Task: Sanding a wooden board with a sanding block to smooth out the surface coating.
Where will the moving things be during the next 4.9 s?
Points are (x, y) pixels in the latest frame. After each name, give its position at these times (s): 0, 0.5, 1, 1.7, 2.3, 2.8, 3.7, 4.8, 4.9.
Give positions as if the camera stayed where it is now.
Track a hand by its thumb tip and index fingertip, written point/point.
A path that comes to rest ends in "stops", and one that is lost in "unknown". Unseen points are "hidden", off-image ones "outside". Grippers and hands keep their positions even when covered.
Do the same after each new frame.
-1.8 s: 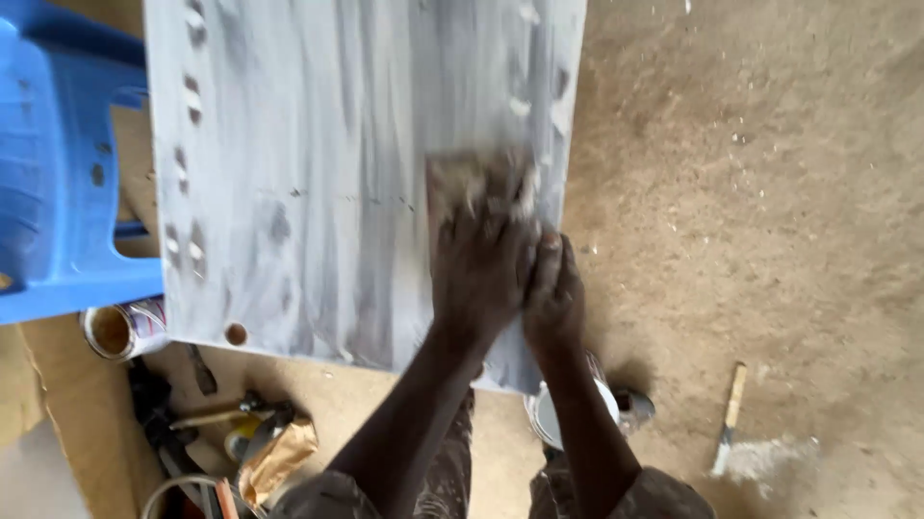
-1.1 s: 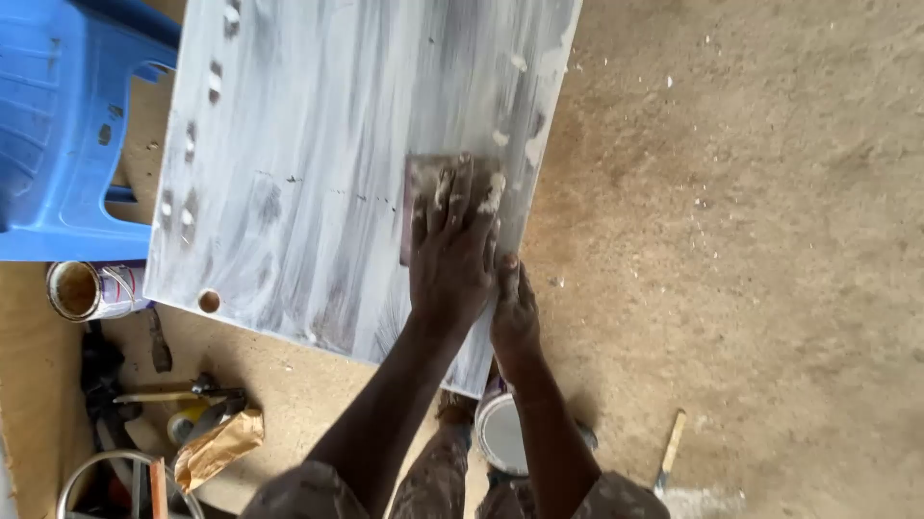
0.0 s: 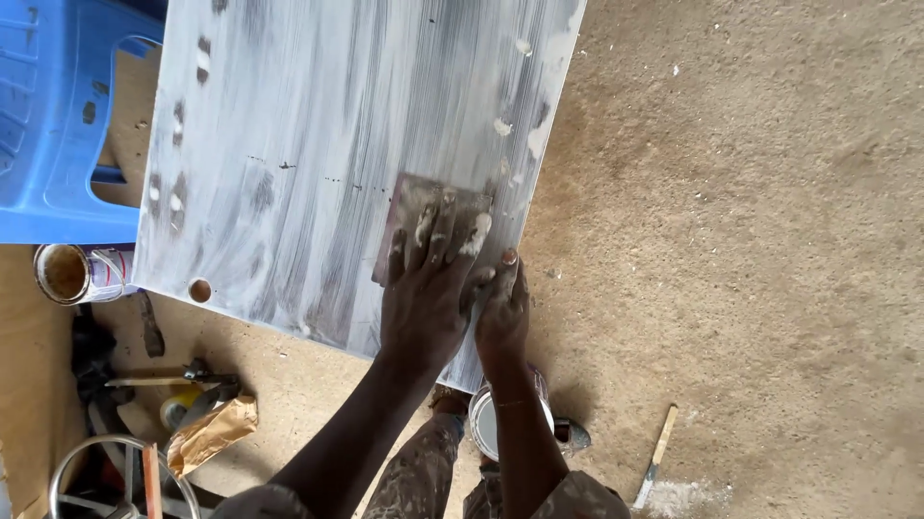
brown rectangular sanding block: (432, 232) (441, 216) (442, 232) (437, 245) (439, 249) (426, 266) (465, 209) (474, 215) (466, 190)
left hand: (498, 273)/(484, 245) (501, 259)/(493, 239) (481, 264)/(473, 262) (476, 271)/(475, 265) (481, 286)/(473, 286) (476, 258)/(471, 246) (518, 202)/(507, 208) (534, 217)/(520, 202) (524, 213)/(521, 199)
right hand: (506, 261)/(492, 254) (514, 275)/(498, 263) (495, 274)/(516, 262) (509, 279)/(495, 279) (512, 280)/(496, 276) (535, 264)/(527, 249) (548, 213)/(529, 213) (552, 227)/(527, 225) (551, 228)/(530, 220)

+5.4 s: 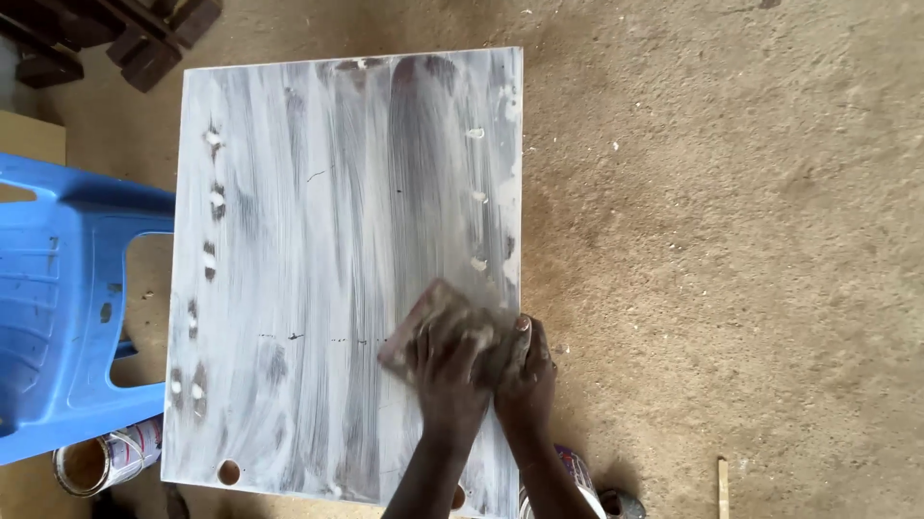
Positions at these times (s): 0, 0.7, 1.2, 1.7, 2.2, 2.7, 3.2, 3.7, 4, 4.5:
brown rectangular sanding block: (448, 343) (423, 341) (424, 345) (421, 315) (458, 339) (439, 355) (419, 372) (430, 368) (426, 372) (432, 360)
left hand: (489, 341)/(482, 337) (480, 330)/(470, 335) (477, 328)/(466, 338) (472, 304)/(458, 314) (498, 359)/(479, 307) (462, 344)/(435, 316) (469, 391)/(469, 373) (478, 382)/(479, 368) (476, 386)/(477, 366) (489, 377)/(478, 362)
right hand: (519, 330)/(504, 335) (518, 322)/(499, 328) (518, 318)/(501, 326) (521, 327)/(500, 336) (522, 317)/(499, 316) (549, 332)/(514, 318) (534, 334)/(522, 317) (545, 329)/(516, 317) (538, 329)/(509, 319) (544, 322)/(515, 319)

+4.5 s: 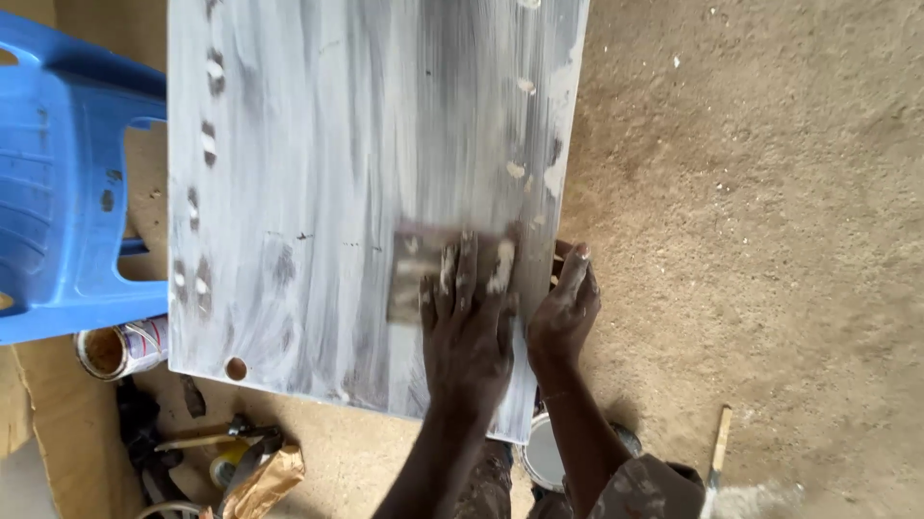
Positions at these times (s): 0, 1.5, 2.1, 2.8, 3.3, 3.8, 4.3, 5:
brown rectangular sanding block: (453, 278) (480, 142) (476, 175) (476, 172) (455, 192) (452, 235) (479, 212) (476, 204)
left hand: (514, 301)/(502, 285) (539, 131)/(532, 128) (517, 207)/(529, 176) (523, 214)/(529, 156) (511, 221)/(512, 194) (498, 270)/(501, 253) (520, 243)/(524, 213) (511, 242)/(515, 230)
right hand: (581, 249)/(546, 243) (590, 195)/(564, 195) (589, 186)/(547, 195) (585, 175)/(548, 194) (564, 192)/(563, 188) (575, 187)/(572, 195) (548, 177)/(575, 161) (552, 162)/(582, 138)

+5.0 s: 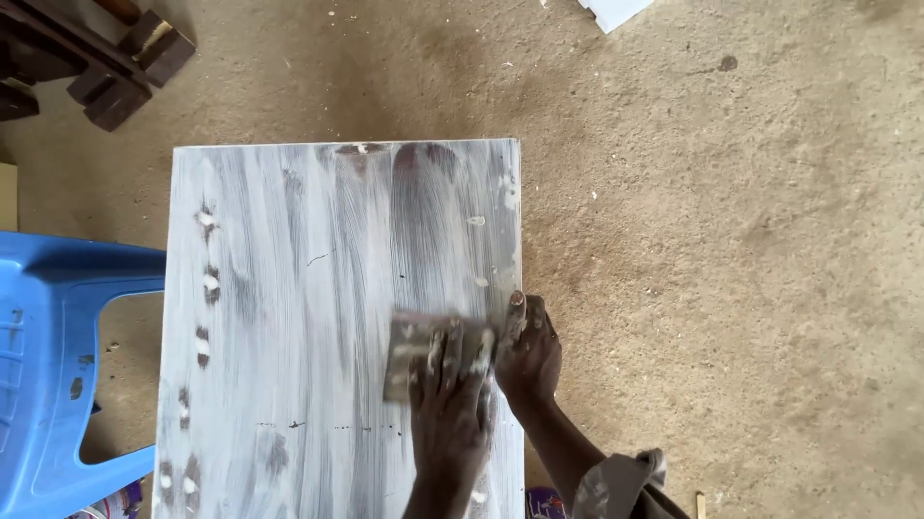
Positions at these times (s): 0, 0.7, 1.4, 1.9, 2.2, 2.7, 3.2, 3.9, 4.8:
brown rectangular sanding block: (440, 360) (436, 365) (434, 359) (429, 362) (417, 301) (396, 277) (422, 294) (430, 350) (429, 342)
left hand: (477, 390)/(478, 380) (486, 391)/(482, 357) (476, 385)/(472, 379) (474, 386)/(471, 372) (469, 315)/(462, 288) (452, 275)/(446, 271) (480, 294)/(476, 296) (476, 334)/(472, 341) (476, 321)/(475, 326)
right hand: (500, 312)/(521, 293) (504, 308)/(524, 300) (507, 304)/(512, 301) (501, 299)/(513, 292) (487, 302)/(498, 292) (527, 267)/(503, 280) (514, 271)/(512, 283) (511, 291)/(532, 263) (526, 271)/(507, 295)

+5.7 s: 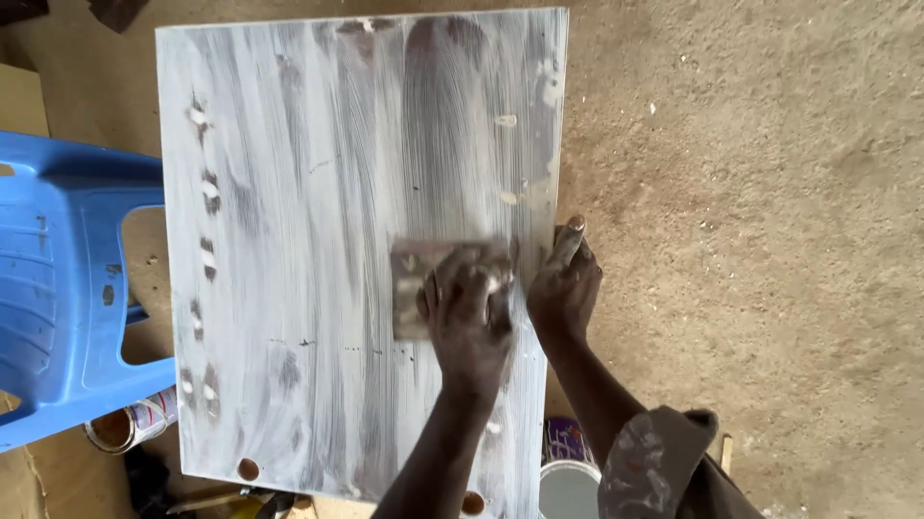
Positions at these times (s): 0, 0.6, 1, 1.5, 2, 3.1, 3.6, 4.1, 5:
brown rectangular sanding block: (450, 291) (451, 279) (454, 327) (451, 270) (448, 293) (476, 226) (480, 180) (495, 222) (490, 482)
left hand: (504, 276)/(504, 280) (517, 274)/(511, 282) (511, 310)/(509, 310) (511, 257)/(505, 263) (495, 268)/(498, 278) (526, 260)/(522, 207) (548, 221)/(532, 204) (550, 245)/(544, 202) (547, 497)/(539, 443)
right hand: (571, 229)/(542, 251) (553, 256)/(547, 256) (575, 231)/(534, 259) (571, 228)/(535, 260) (582, 221)/(545, 254) (561, 233)/(582, 218) (579, 246)/(544, 247) (618, 365)/(534, 346) (655, 402)/(580, 361)

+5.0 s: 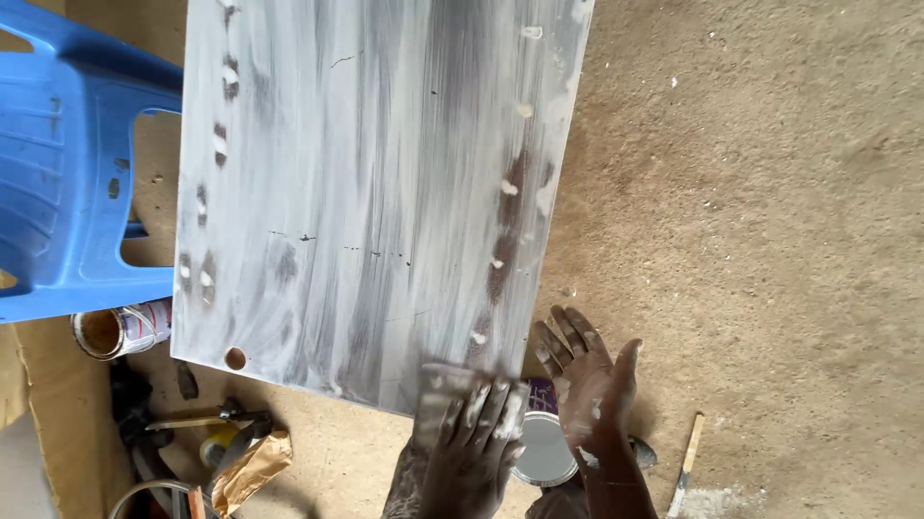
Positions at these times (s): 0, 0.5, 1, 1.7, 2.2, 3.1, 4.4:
brown rectangular sanding block: (469, 411) (510, 277) (477, 268) (527, 172) (540, 142) (547, 202) (559, 163)
left hand: (523, 431)/(521, 377) (548, 344)/(548, 300) (410, 243)/(407, 237) (442, 29)/(437, 32) (447, 51)/(437, 13) (451, 57)/(439, 15) (454, 58)/(444, 30)
right hand: (640, 342)/(570, 308) (541, 315)/(543, 264) (444, 294)/(470, 234) (484, 167)/(517, 115) (490, 137)/(534, 88) (524, 187)/(528, 145) (548, 103)/(620, 60)

